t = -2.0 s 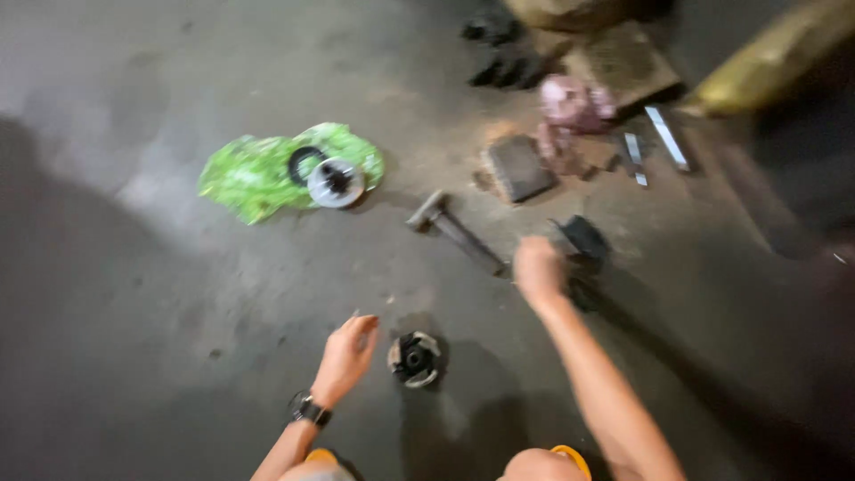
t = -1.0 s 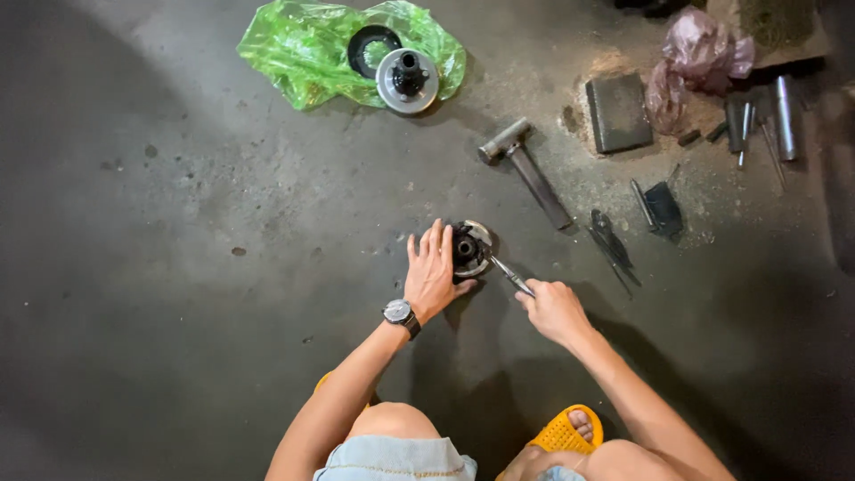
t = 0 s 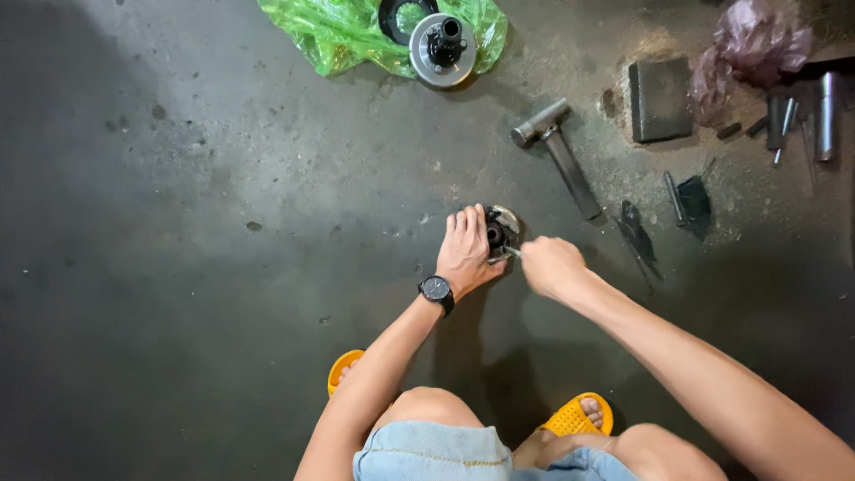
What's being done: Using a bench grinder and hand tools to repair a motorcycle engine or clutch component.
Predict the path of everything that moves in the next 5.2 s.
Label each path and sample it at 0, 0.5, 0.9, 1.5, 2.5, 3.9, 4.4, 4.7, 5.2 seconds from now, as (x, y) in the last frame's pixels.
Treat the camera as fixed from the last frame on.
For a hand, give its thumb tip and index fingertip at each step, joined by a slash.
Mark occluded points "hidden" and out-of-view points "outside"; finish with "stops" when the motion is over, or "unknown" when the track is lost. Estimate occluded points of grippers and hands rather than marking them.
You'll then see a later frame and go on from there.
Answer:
metal needle-nose pliers: (517, 253) (523, 259) (544, 307) (541, 261) (528, 265) hidden (514, 273) (533, 281) (547, 254)
left hand: (502, 264)/(474, 204) (503, 261)/(477, 205) (471, 263)/(500, 207) (496, 266)/(494, 205) (506, 263)/(489, 205) (507, 265)/(492, 201) (498, 262)/(484, 202) (489, 268)/(485, 207) (488, 269)/(487, 207)
right hand: (537, 269)/(538, 269) (521, 281)/(528, 285) (538, 317)/(535, 326) (548, 279)/(554, 276) (528, 284)/(535, 284) (530, 255)/(531, 255) (521, 285)/(514, 291) (533, 289)/(525, 293) (545, 263)/(549, 266)

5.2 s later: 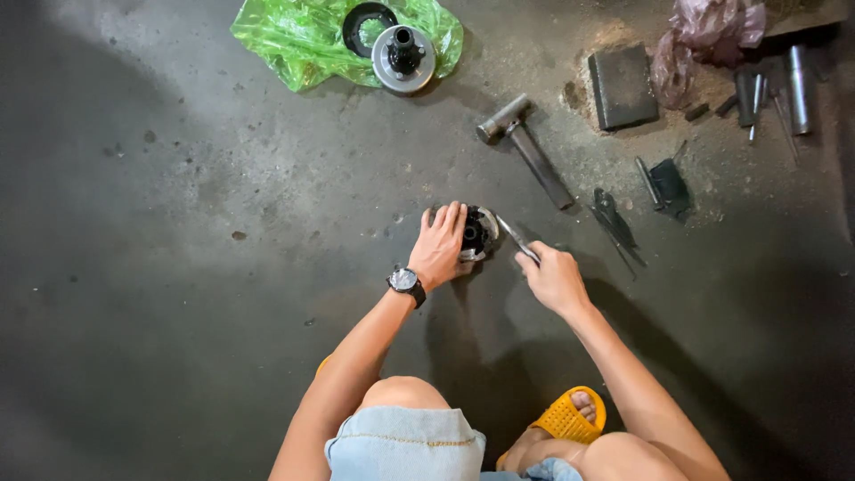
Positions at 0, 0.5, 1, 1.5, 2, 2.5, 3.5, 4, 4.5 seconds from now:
metal needle-nose pliers: (522, 246) (509, 250) (511, 249) (498, 246) (509, 248) (531, 234) (516, 242) (496, 238) (491, 235)
left hand: (468, 265)/(461, 204) (471, 260)/(459, 200) (470, 262)/(460, 203) (470, 264)/(459, 204) (467, 258)/(458, 203) (468, 255)/(459, 197) (448, 246)/(461, 193) (462, 259)/(453, 193) (461, 257)/(450, 193)

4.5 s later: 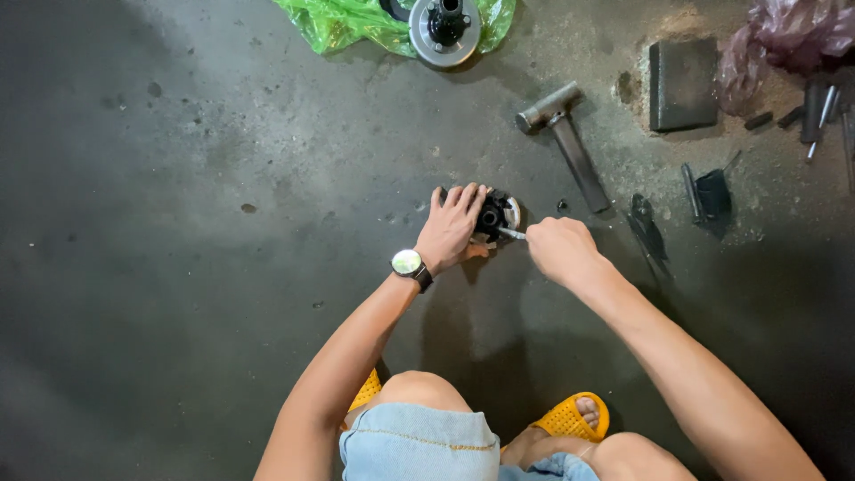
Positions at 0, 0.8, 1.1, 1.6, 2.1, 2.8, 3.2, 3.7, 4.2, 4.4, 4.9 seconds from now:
metal needle-nose pliers: (518, 235) (570, 254) (569, 263) (522, 242) (530, 240) (532, 231) (519, 225) (535, 238) (534, 233) (533, 231) (561, 222)
left hand: (485, 255)/(482, 187) (473, 247)/(492, 184) (491, 247)/(483, 179) (481, 243)/(480, 176) (469, 229)/(478, 176) (480, 244)/(479, 177) stops
right hand: (542, 248)/(547, 252) (565, 263)/(563, 273) (569, 276)/(569, 284) (527, 258)/(535, 263) (540, 254)/(549, 254) (548, 246)/(558, 251) (541, 239)/(548, 245) (525, 251)/(522, 256) (537, 249)/(547, 251) (535, 246)/(545, 247) (553, 237)/(554, 248)

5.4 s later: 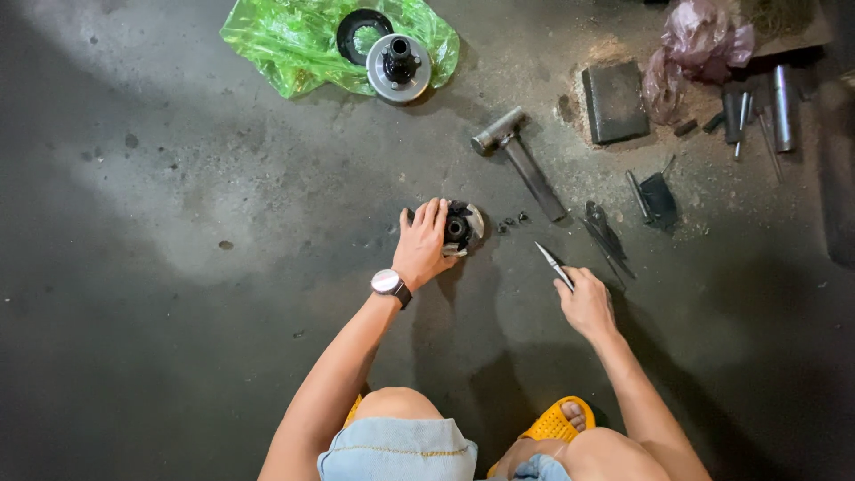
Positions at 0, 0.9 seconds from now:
left hand: (454, 260)/(444, 200) (465, 273)/(452, 204)
right hand: (556, 282)/(559, 273) (519, 267)/(524, 253)

